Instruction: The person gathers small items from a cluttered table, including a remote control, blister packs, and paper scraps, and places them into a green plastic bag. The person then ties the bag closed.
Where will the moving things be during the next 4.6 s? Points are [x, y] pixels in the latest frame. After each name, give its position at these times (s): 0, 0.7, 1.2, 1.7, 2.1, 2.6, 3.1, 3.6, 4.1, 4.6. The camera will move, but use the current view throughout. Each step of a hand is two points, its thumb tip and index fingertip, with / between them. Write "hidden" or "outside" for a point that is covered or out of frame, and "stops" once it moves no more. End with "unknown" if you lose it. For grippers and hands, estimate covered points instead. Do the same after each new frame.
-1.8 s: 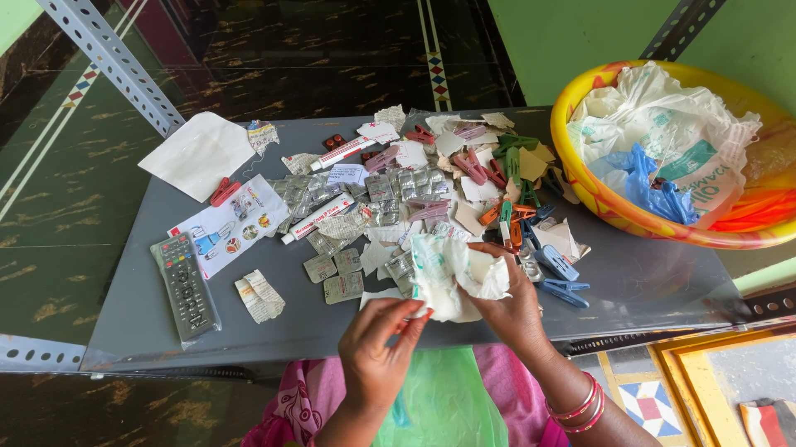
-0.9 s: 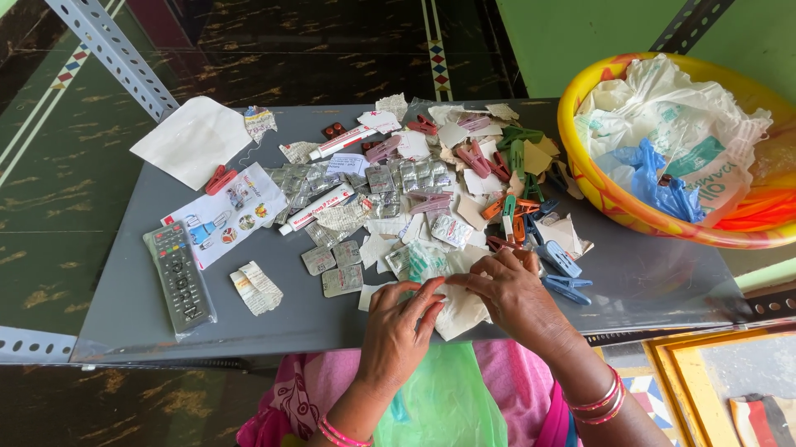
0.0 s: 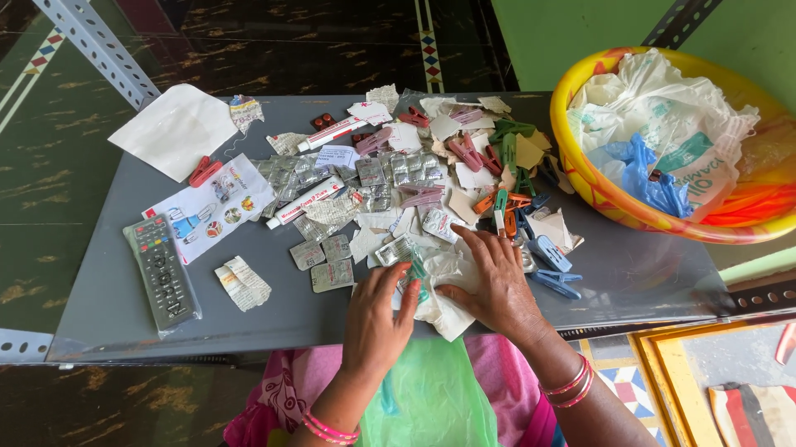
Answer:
crumpled white plastic bag with teal print: [440, 283] [453, 297] [449, 297] [486, 275] [531, 266] [557, 262] [643, 242] [417, 341] [427, 330] [427, 325]
green plastic bag: [432, 395] [432, 395] [432, 395] [432, 395] [432, 395] [430, 408] [452, 180] [393, 214] stops
left hand: [420, 286]/[408, 264] [445, 303]/[435, 272] [434, 313]/[415, 265] outside/[429, 411] outside/[386, 426] [410, 323]/[432, 301] [447, 84]/[458, 68] [347, 270]/[351, 216] [373, 259]/[402, 213] [403, 202]/[415, 175]
right hand: [440, 292]/[456, 229] [451, 296]/[473, 235] [447, 297]/[443, 277] [485, 275]/[482, 254] [535, 260]/[533, 237] [567, 258]/[561, 227] [651, 250]/[613, 225] [411, 330]/[397, 310] [424, 326]/[415, 305] [425, 316]/[417, 299]

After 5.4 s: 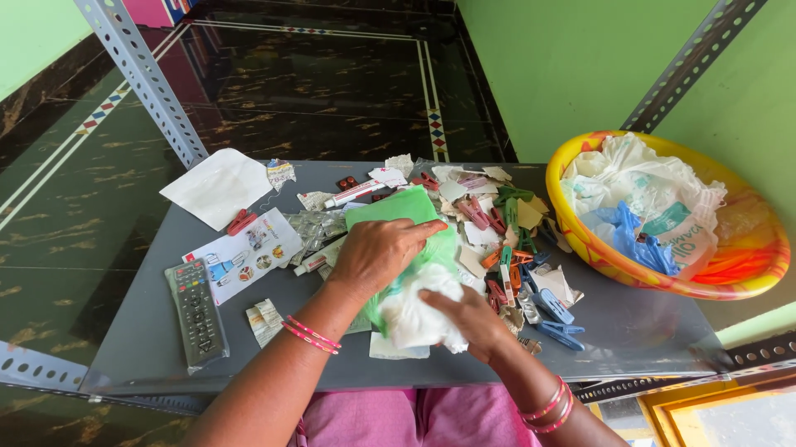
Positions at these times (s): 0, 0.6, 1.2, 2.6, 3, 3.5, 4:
green plastic bag: [404, 236] [402, 243] [409, 247] [408, 263] [415, 259] [399, 207] [383, 226]
left hand: [424, 244]/[443, 224] [432, 239]/[447, 228] [440, 262]/[435, 230] [433, 371]/[446, 327] [399, 333]/[413, 316] [371, 144]/[389, 122] [343, 105]/[358, 104]
right hand: [431, 293]/[424, 293] [411, 265]/[416, 260] [408, 252]/[421, 237] [471, 291]/[481, 258] [460, 308]/[471, 271] [421, 249]/[439, 195] [452, 201]/[447, 187]

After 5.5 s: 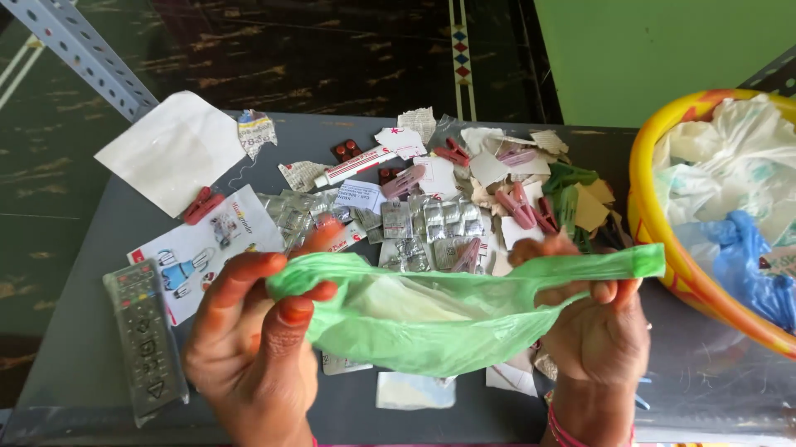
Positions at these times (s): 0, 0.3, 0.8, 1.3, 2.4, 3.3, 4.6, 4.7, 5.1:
crumpled white plastic bag with teal print: [404, 302] [421, 306] [420, 287] hidden hidden hidden hidden hidden hidden
green plastic bag: [429, 323] [440, 318] [442, 313] [450, 322] [441, 328] [444, 338] [457, 338] [459, 342] [448, 340]
left hand: [303, 293]/[274, 253] [359, 320]/[320, 259] [356, 294]/[303, 212] [368, 312]/[409, 269] [434, 323]/[433, 302] [398, 282]/[408, 267] [451, 331]/[449, 288] [443, 327]/[442, 294] [440, 330]/[428, 316]
right hand: [637, 286]/[602, 299] [591, 264]/[570, 226] [542, 271]/[572, 212] [494, 281]/[499, 243] [466, 329]/[485, 266] [491, 333]/[480, 330] [464, 313]/[475, 269] [474, 317]/[478, 263] [468, 345]/[473, 260]

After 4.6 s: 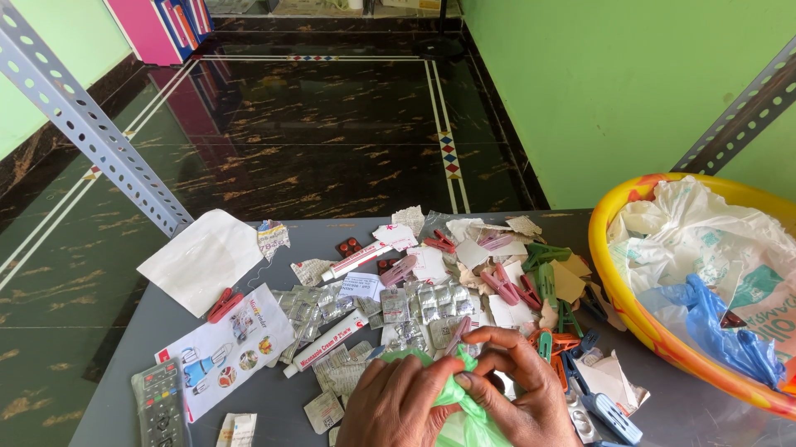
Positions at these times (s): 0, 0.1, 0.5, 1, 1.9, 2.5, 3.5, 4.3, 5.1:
green plastic bag: [458, 407] [459, 410] [447, 408] [449, 410] [436, 409] [460, 416] [481, 376] [461, 390] [456, 405]
left hand: [452, 400]/[446, 358] [443, 396]/[440, 363] [439, 399]/[429, 386] [430, 386]/[438, 378] [397, 373]/[391, 338] [459, 425]/[460, 367] [445, 389]/[446, 348] [408, 363]/[428, 301] [429, 380]/[423, 352]
right hand: [464, 381]/[471, 338] [473, 385]/[473, 332] [469, 414]/[466, 330] [449, 426]/[442, 404] [498, 394]/[492, 388] [508, 373]/[499, 365] [526, 358]/[511, 300] [517, 365]/[464, 315] [504, 349]/[474, 347]

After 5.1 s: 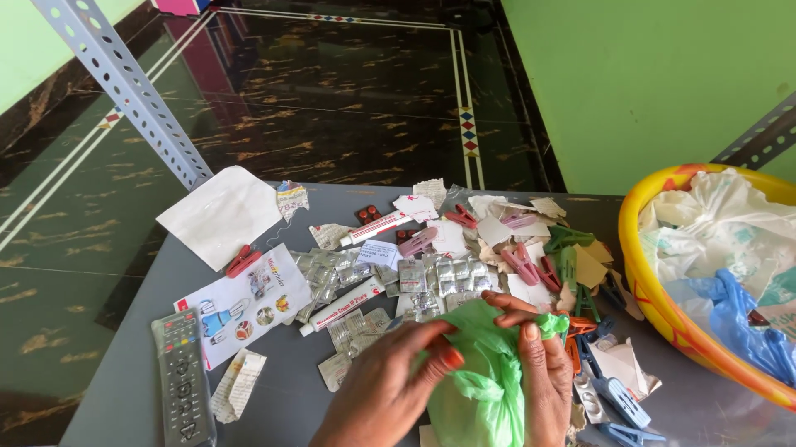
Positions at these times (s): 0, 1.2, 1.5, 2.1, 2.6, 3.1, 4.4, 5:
remote control in clear plastic sleeve: [183, 380] [183, 380] [183, 380] [166, 371] [250, 331] [314, 341] [169, 358] [161, 382]
left hand: [455, 352]/[447, 325] [383, 338]/[377, 307] [254, 335]/[227, 318] [218, 362]/[164, 363] [241, 327]/[269, 292] [309, 358]/[313, 302] [203, 371]/[121, 359] [459, 429]/[442, 362]
right hand: [531, 329]/[500, 325] [567, 344]/[528, 348] [556, 344]/[524, 343] [541, 328]/[513, 330] [543, 330]/[514, 333] [537, 334]/[509, 330] [533, 324]/[504, 329] [547, 326]/[517, 329]

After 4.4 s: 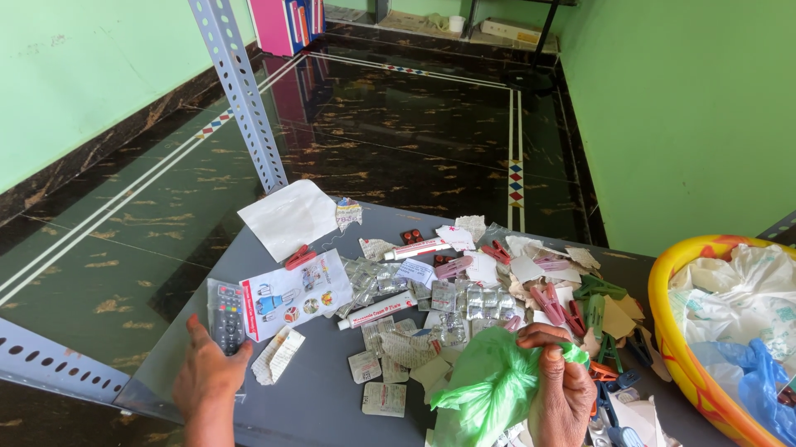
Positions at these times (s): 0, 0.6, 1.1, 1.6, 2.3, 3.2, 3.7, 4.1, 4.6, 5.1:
green plastic bag: [490, 387] [499, 386] [523, 383] [486, 362] [451, 361] [483, 375] [486, 378] [487, 381] [488, 368] [488, 362]
remote control in clear plastic sleeve: [226, 325] [219, 343] stops
left hand: [249, 345]/[187, 321] [470, 429]/[461, 369] [512, 378]/[529, 364] [458, 334]/[462, 338] [424, 320]/[435, 316] [465, 360]/[474, 347] [477, 367]/[487, 342] [477, 368]/[491, 344] [461, 350]/[471, 346] [445, 347]/[467, 337]
right hand: [551, 345]/[523, 347] [563, 346]/[535, 348] [592, 354]/[557, 350] [562, 346]/[529, 351] [490, 357]/[484, 344] [505, 348]/[504, 344] [509, 347]/[505, 340] [508, 350]/[506, 339] [537, 360]/[527, 353] [537, 347]/[530, 349]

